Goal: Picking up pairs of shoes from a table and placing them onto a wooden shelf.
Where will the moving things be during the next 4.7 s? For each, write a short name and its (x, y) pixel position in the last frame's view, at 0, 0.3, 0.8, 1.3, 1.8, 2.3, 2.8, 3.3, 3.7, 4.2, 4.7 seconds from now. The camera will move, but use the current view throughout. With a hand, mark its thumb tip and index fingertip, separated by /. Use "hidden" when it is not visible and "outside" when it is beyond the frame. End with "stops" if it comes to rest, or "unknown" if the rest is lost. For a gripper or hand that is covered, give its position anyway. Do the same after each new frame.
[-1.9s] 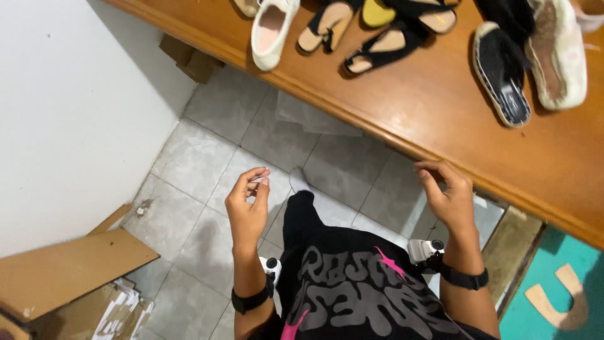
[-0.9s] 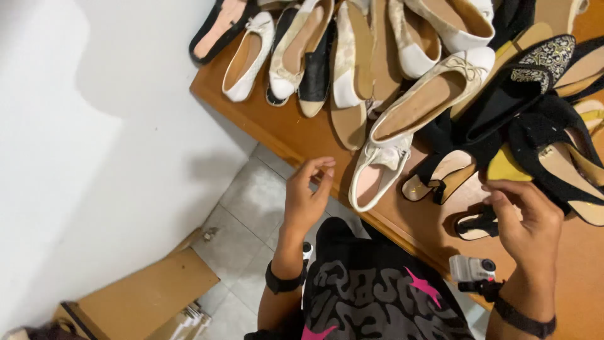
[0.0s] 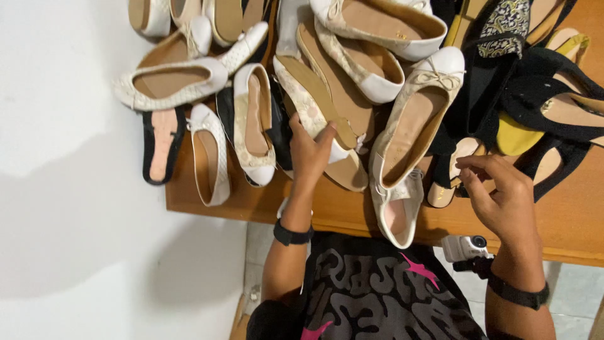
cream ballet flat with white toe and bow: (312, 106) (331, 100) (324, 100) (323, 110) (327, 101) (324, 111) (353, 143) (440, 171) (468, 198) (445, 184) (459, 186)
cream ballet flat with white toe and bow: (380, 25) (380, 25) (380, 25) (365, 44) (373, 31) (412, 67) (493, 137) (534, 191) (542, 215) (493, 197) (490, 202)
left hand: (333, 125)/(300, 110) (363, 145)/(343, 111) (343, 160)/(344, 152) (339, 173)/(336, 163) (335, 152)/(312, 138) (321, 161)/(304, 148) (333, 209)/(335, 184) (419, 233)/(409, 204) (452, 250)/(440, 227) (436, 235)/(425, 215) (440, 237)/(437, 215)
right hand: (465, 168)/(462, 161) (459, 168)/(458, 161) (441, 144)/(439, 137) (425, 65)/(424, 39) (419, 56)/(419, 40) (463, 100)/(482, 94) (519, 198)/(527, 203) (543, 255)/(546, 257) (546, 276)/(551, 278) (498, 256)/(517, 239) (480, 259)/(496, 235)

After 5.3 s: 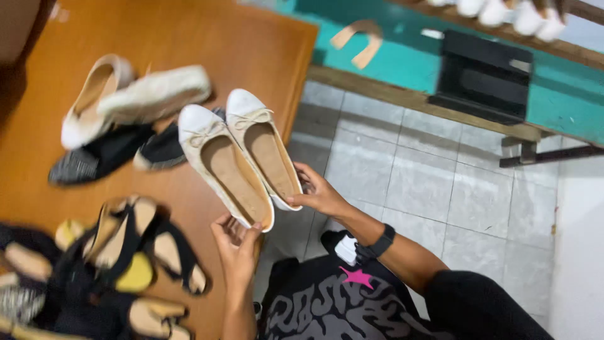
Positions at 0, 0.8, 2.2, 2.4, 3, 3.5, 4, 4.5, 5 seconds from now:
cream ballet flat with white toe and bow: (225, 168) (497, 114) (547, 12) (550, 6) (540, 5) (561, 3) (561, 3) hidden hidden
cream ballet flat with white toe and bow: (264, 149) (567, 124) outside outside outside outside hidden hidden hidden
left hand: (258, 223)/(235, 213) (525, 147)/(515, 131) outside outside outside outside (456, 113)/(443, 108) (351, 298)/(342, 293) outside
right hand: (290, 199)/(289, 165) (558, 162)/(564, 150) outside outside outside outside (573, 39)/(569, 38) (386, 176)/(381, 177) (224, 251)/(221, 253)

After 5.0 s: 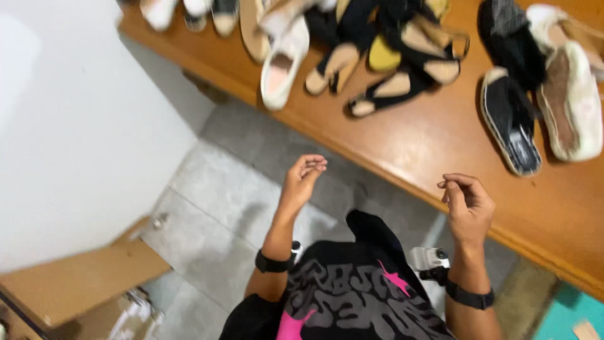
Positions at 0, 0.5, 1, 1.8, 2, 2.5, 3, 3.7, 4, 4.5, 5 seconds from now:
black loafer with gold embroidery: (357, 14) (357, 14) outside (390, 5) (391, 8) (405, 38) (411, 34) (411, 25) (407, 21) (390, 13) (390, 13)
bunch of black slingback flats: (420, 40) (420, 40) (434, 53) (425, 86) (434, 100) (462, 104) (467, 86) stops
left hand: (320, 163)/(322, 155) (341, 80)/(344, 73) (379, 62)/(372, 49) (366, 63)/(362, 50) (365, 62)/(363, 50) (362, 74)/(365, 60) (373, 76)/(375, 69) (380, 69)/(381, 59) (379, 67)/(377, 54) (301, 28)/(304, 21) (220, 19)/(205, 9)
right hand: (451, 177)/(448, 173) (410, 85)/(410, 80) (439, 80)/(450, 56) (425, 102)/(441, 96) (432, 115)/(449, 110) (472, 117)/(485, 116) (499, 67)/(508, 65) (509, 128)/(514, 123) (500, 110)/(509, 109) (443, 48)/(450, 46) (328, 8)/(334, 0)

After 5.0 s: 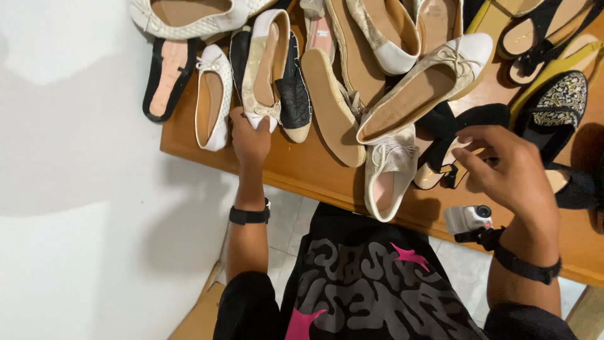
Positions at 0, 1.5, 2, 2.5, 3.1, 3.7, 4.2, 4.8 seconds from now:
beige patterned ballet flat with bow: (264, 68) (336, 78) stops
black espadrille mule with beige toe: (240, 57) (247, 89) (255, 93) (370, 175) (400, 142) (504, 153) outside (596, 159)
black espadrille mule with beige toe: (293, 90) (293, 90) (293, 90) (293, 90) (293, 90) (256, 140) (475, 200) (507, 199)
left hand: (267, 119)/(244, 108) (267, 113)/(265, 109) (264, 127)/(263, 122) (339, 174)/(343, 179) (323, 120)/(322, 98) (274, 138)/(262, 138) (469, 193)/(459, 192) (469, 199)/(468, 178)
right hand: (460, 151)/(466, 133) (452, 159)/(459, 142) (446, 159)/(452, 141) (399, 199)/(392, 163) (407, 185)/(407, 155) (503, 192)/(505, 166) outside outside

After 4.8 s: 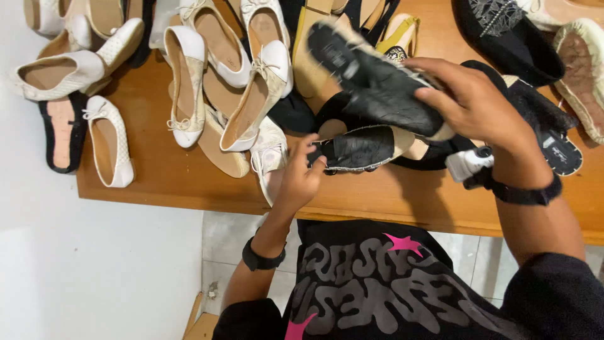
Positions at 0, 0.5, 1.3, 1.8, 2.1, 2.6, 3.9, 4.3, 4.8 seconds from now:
black espadrille mule with beige toe: (377, 83) (310, 81) (310, 81) (310, 81) (329, 62) (339, 84) (402, 181) (410, 209) outside
black espadrille mule with beige toe: (363, 148) (339, 139) (312, 147) (254, 158) (207, 149) (207, 160) (352, 207) (369, 219) outside
left hand: (323, 160)/(317, 139) (282, 156)/(270, 135) (268, 156)/(268, 140) (260, 188)/(270, 162) (231, 172)/(235, 150) (232, 176)/(236, 155) (352, 247)/(345, 188) (356, 253)/(356, 198) outside/(427, 323)
right hand: (419, 91)/(413, 57) (343, 65)/(341, 43) (351, 147)/(375, 125) (316, 103)/(319, 90) (296, 70)/(312, 78) (335, 113)/(329, 98) (391, 231)/(400, 185) (379, 245)/(399, 220) outside

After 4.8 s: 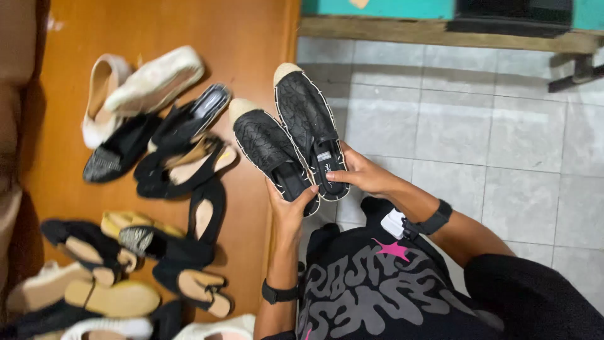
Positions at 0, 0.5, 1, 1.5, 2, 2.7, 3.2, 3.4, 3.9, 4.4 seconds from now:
black espadrille mule with beige toe: (310, 129) (585, 53) outside outside outside hidden hidden hidden hidden hidden
black espadrille mule with beige toe: (272, 154) (505, 61) outside outside outside hidden hidden hidden outside hidden
left hand: (317, 187)/(282, 160) (504, 126)/(494, 78) outside outside outside unknown
right hand: (329, 177)/(321, 145) (541, 124)/(544, 89) outside outside outside unknown

